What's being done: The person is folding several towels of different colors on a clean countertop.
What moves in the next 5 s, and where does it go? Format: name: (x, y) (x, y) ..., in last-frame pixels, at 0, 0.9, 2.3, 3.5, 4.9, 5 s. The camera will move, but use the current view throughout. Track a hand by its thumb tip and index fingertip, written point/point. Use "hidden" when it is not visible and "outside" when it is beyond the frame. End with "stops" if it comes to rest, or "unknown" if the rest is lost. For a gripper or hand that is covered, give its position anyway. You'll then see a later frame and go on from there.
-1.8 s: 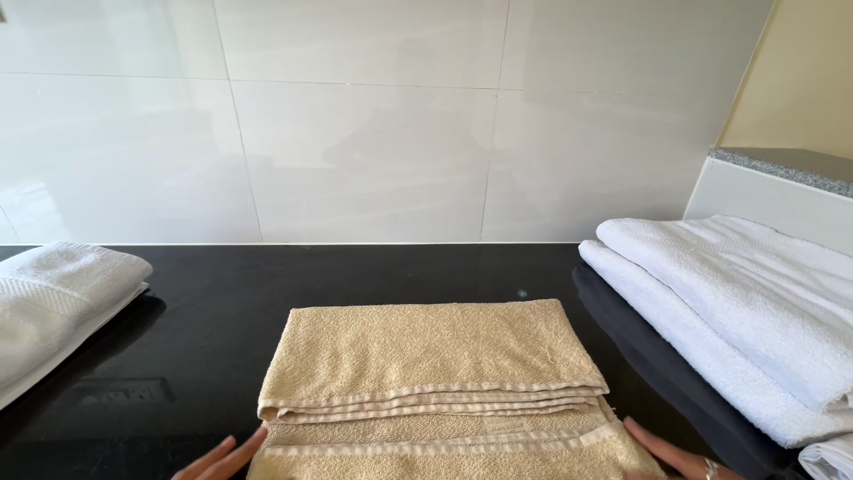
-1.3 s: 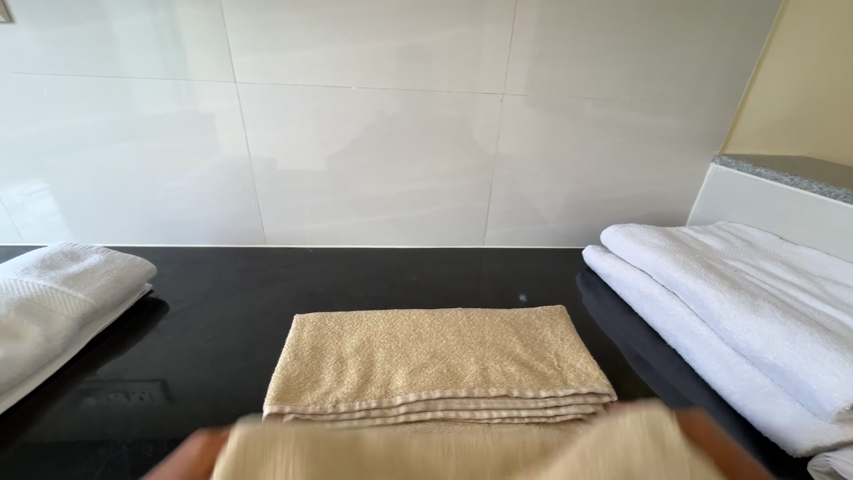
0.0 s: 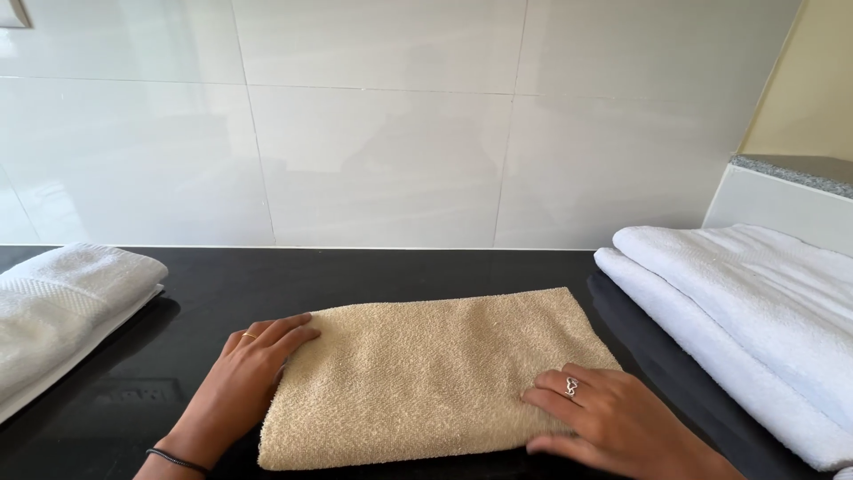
beige towel: (437, 377) (464, 321) (460, 324) (470, 318) stops
left hand: (292, 366)/(313, 324) (434, 376)/(421, 356) (495, 467)/(510, 433) (445, 404)/(447, 393) (500, 477)/(493, 429) (487, 462)/(484, 430)
right hand: (539, 437)/(533, 391) (511, 400)/(512, 330) (507, 398)/(503, 373) (529, 401)/(517, 366) (502, 403)/(483, 376) (513, 395)/(492, 372)

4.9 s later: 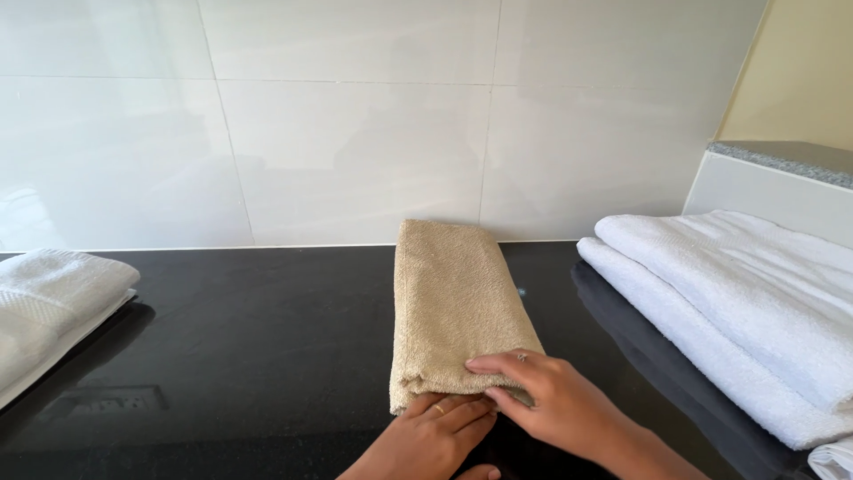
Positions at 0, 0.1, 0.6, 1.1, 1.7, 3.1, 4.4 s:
beige towel: (457, 313) (455, 311) (454, 313) (438, 323) (443, 342) (455, 318) (458, 319)
left hand: (491, 467)/(483, 420) (478, 454)/(474, 422) (422, 386)/(425, 356) (450, 417)/(469, 362) (416, 390)/(429, 333) (353, 362)/(364, 319) (349, 364)/(365, 326)
right hand: (491, 394)/(471, 368) (502, 385)/(480, 363) (504, 397)/(492, 366) (569, 337)/(547, 332) (542, 371)/(517, 372) (583, 329)/(580, 302) (529, 362)/(522, 337)

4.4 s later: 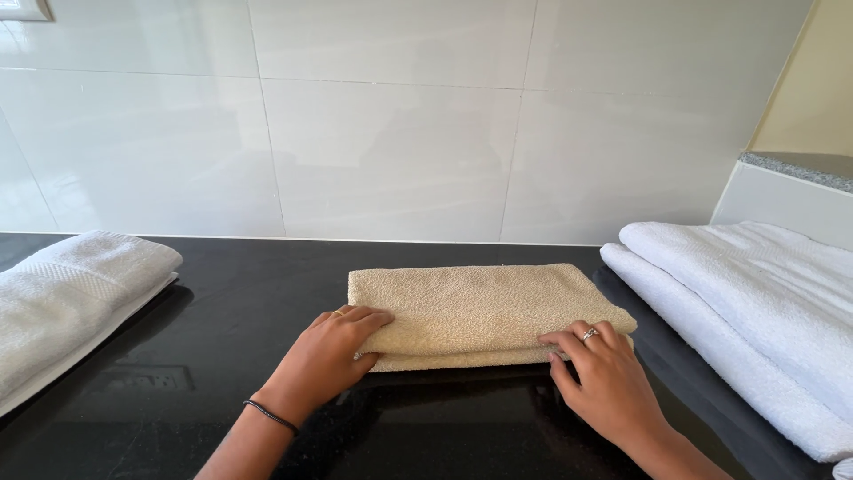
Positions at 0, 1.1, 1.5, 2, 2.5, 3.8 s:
beige towel: (482, 316) (479, 340) (476, 334) (474, 340) (470, 340) (461, 311)
left hand: (376, 353)/(393, 318) (404, 386)/(431, 336) (385, 368)/(402, 317) (367, 343)/(395, 311) (344, 350)/(379, 318) (430, 379)/(418, 348)
right hand: (551, 362)/(544, 337) (488, 455)/(465, 424) (479, 474)/(449, 443) (486, 470)/(485, 453) (493, 445)/(473, 388) (535, 367)/(533, 336)

